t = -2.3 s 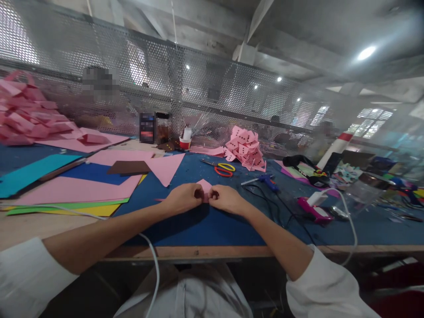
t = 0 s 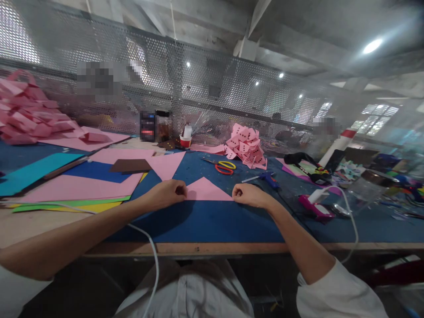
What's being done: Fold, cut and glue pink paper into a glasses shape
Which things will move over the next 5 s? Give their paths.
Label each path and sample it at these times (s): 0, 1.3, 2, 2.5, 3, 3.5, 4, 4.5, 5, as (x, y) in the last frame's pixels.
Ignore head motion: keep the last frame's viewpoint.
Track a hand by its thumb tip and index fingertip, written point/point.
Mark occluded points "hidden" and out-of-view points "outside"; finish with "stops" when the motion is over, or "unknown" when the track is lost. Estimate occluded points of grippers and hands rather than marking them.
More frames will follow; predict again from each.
left hand: (184, 197)/(185, 197) (165, 196)/(166, 198) (158, 196)/(159, 197) (192, 199)/(193, 198) (191, 197)/(191, 200) (191, 195)/(191, 197) (190, 194)/(187, 196) (187, 196)/(182, 196) (180, 196)/(175, 196)
right hand: (237, 199)/(234, 199) (238, 199)/(236, 200) (241, 200)/(236, 197) (215, 201)/(214, 199) (216, 199)/(215, 199) (216, 198)/(216, 199) (218, 197)/(218, 198) (221, 198)/(222, 198) (222, 198)/(223, 198)

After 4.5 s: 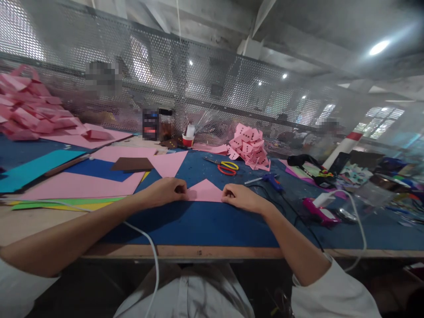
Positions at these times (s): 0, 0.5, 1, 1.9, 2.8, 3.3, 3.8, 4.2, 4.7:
left hand: (189, 197)/(184, 196) (183, 197)/(177, 197) (179, 197)/(175, 195) (180, 197)/(179, 196) (188, 196)/(193, 198) (192, 198)/(196, 201) (195, 198)/(198, 199) (201, 198)/(200, 197) (201, 197)/(201, 197)
right hand: (223, 199)/(224, 200) (225, 199)/(226, 200) (227, 200)/(228, 200) (237, 200)/(235, 201) (241, 200)/(237, 200) (228, 193)/(225, 193) (206, 199)/(206, 199) stops

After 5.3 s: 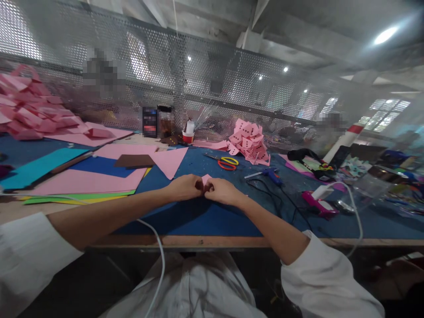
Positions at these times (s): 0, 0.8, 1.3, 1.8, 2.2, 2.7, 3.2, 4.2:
left hand: (202, 192)/(201, 192) (195, 192)/(197, 192) (186, 192)/(187, 192) (180, 191)/(182, 192) (183, 192)/(182, 192) (175, 191)/(175, 192) (172, 191)/(172, 192) (171, 188)/(171, 188)
right hand: (207, 195)/(207, 193) (212, 194)/(212, 194) (217, 195)/(216, 194) (220, 195)/(220, 194) (220, 195)/(220, 194) (225, 195)/(225, 195) (234, 196)/(233, 195) (243, 191)/(242, 192)

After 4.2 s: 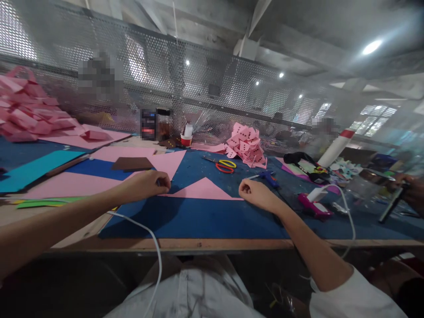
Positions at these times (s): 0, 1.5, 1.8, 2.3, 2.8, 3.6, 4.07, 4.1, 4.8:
left hand: (170, 190)/(169, 190) (192, 191)/(190, 192) (191, 191)/(188, 192) (184, 190)/(182, 192) (180, 191)/(180, 192) (193, 194)/(195, 195) (200, 193)/(197, 194) stops
right hand: (241, 194)/(240, 194) (218, 196)/(219, 197) (218, 196)/(220, 196) (222, 196)/(221, 197) (224, 196)/(221, 197) (217, 197)/(215, 197) (206, 195)/(206, 195) (206, 195)/(206, 195) (209, 198)/(207, 196)

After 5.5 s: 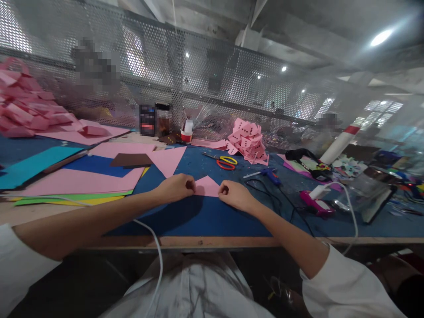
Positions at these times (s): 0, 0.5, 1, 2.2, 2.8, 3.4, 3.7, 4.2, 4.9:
left hand: (191, 192)/(194, 192) (184, 191)/(186, 192) (178, 191)/(179, 191) (194, 194)/(194, 193) (194, 191)/(193, 194) (193, 189)/(192, 190) (191, 188)/(191, 189) (192, 192)/(195, 194) (200, 190)/(200, 192)
right hand: (222, 195)/(220, 195) (233, 197)/(231, 197) (236, 197)/(234, 197) (218, 197)/(217, 195) (219, 197)/(218, 198) (220, 195)/(221, 194) (221, 195)/(221, 195) (221, 194)/(218, 195) (208, 194)/(207, 193)

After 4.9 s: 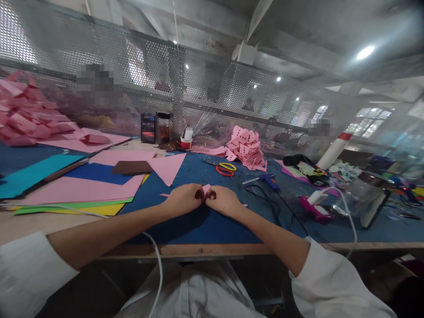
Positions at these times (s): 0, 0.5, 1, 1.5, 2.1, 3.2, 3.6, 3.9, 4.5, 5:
left hand: (200, 197)/(200, 199) (201, 197)/(200, 198) (197, 198)/(199, 199) (194, 198)/(197, 199) (187, 197)/(190, 199) (181, 197)/(183, 199) (177, 197)/(179, 198) (175, 196)/(177, 198) (170, 190)/(171, 192) (173, 177)/(175, 178)
right hand: (208, 201)/(207, 200) (209, 202)/(207, 200) (215, 203)/(214, 201) (223, 204)/(220, 203) (228, 205)/(226, 204) (237, 206)/(233, 205) (240, 205)/(237, 205) (245, 207)/(239, 206) (242, 195)/(239, 195) (209, 191)/(211, 183)

